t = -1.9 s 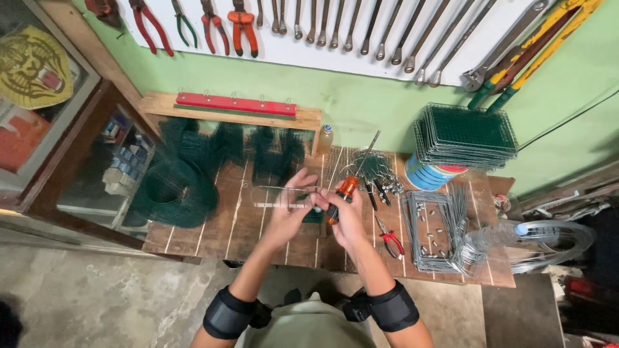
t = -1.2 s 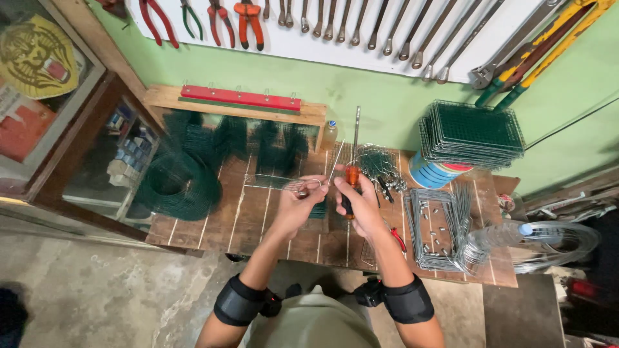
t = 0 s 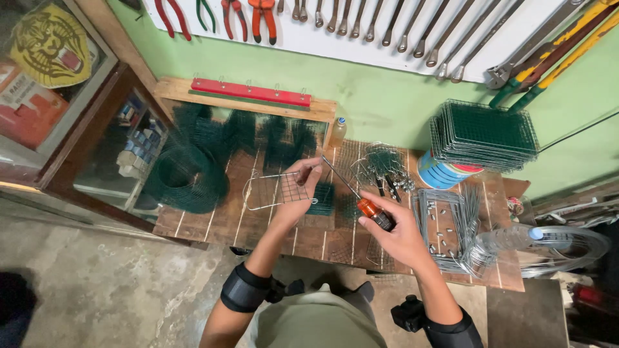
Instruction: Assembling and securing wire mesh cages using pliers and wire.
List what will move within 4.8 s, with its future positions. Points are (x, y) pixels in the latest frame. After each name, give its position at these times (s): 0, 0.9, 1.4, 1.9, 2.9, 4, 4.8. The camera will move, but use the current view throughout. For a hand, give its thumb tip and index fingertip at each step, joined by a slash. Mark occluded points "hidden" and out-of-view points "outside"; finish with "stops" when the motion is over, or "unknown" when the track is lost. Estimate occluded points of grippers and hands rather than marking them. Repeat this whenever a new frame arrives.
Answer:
wire-framed mesh cage door: (280, 190) (288, 196) (290, 207) (292, 202) (281, 201) stops
orange and black screwdriver: (367, 206) (380, 194) (365, 206) (360, 210) (361, 214) (357, 213) (357, 211)
right hand: (361, 221)/(361, 193) (381, 216)/(366, 186) (364, 218)/(358, 192) (370, 211)/(357, 195) (372, 213)/(356, 198) (365, 217)/(353, 198) (367, 211)/(353, 195)

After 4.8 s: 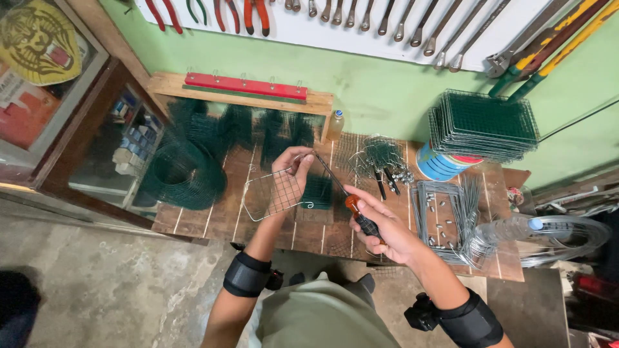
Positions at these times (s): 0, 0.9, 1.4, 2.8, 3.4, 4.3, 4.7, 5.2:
wire-framed mesh cage door: (274, 194) (281, 187) (263, 178) (286, 183) (283, 181) (299, 178) (307, 184) (320, 180)
orange and black screwdriver: (352, 203) (362, 193) (372, 181) (366, 171) (364, 173) (376, 182) (385, 180) (396, 182)
left hand: (311, 157)/(311, 151) (316, 166)/(320, 159) (303, 163)/(299, 148) (325, 181)/(316, 170) (316, 179)/(317, 174) (300, 175)/(291, 169) (315, 186)/(302, 157) (346, 206)/(327, 161)
right hand: (361, 203)/(347, 187) (383, 218)/(350, 184) (390, 204)/(380, 167) (339, 180)/(355, 170) (340, 189)/(351, 175) (347, 190)/(364, 182) (360, 187)/(375, 182) (370, 189)/(384, 183)

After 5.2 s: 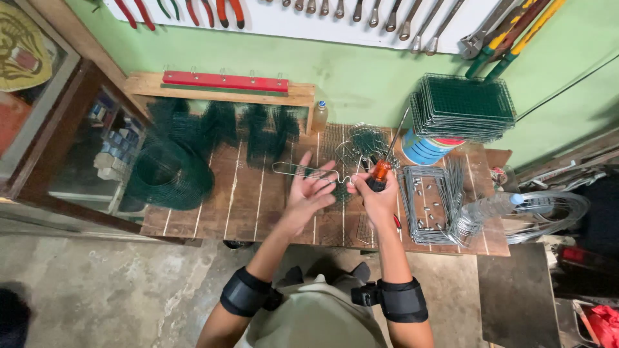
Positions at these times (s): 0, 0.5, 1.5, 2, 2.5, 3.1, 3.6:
wire-framed mesh cage door: (305, 172) (300, 193) (328, 182) (338, 175) (344, 176) (374, 172) (411, 176)
orange and black screwdriver: (381, 169) (368, 183) (360, 190) (360, 190) (360, 190) hidden hidden
small metal spring: hidden hidden hidden hidden hidden (459, 144) (493, 129)
left hand: (331, 197)/(310, 153) (335, 181)/(328, 165) (364, 163)/(357, 158) (374, 165)/(370, 164) (381, 161)/(378, 160) (422, 158)/(415, 157) (461, 162)/(454, 159)
right hand: (355, 178)/(369, 171) (365, 188)/(363, 187) (413, 201)/(415, 194) (405, 218)/(404, 209) (406, 223)/(406, 215) (461, 147)/(459, 136) (499, 133)/(495, 117)

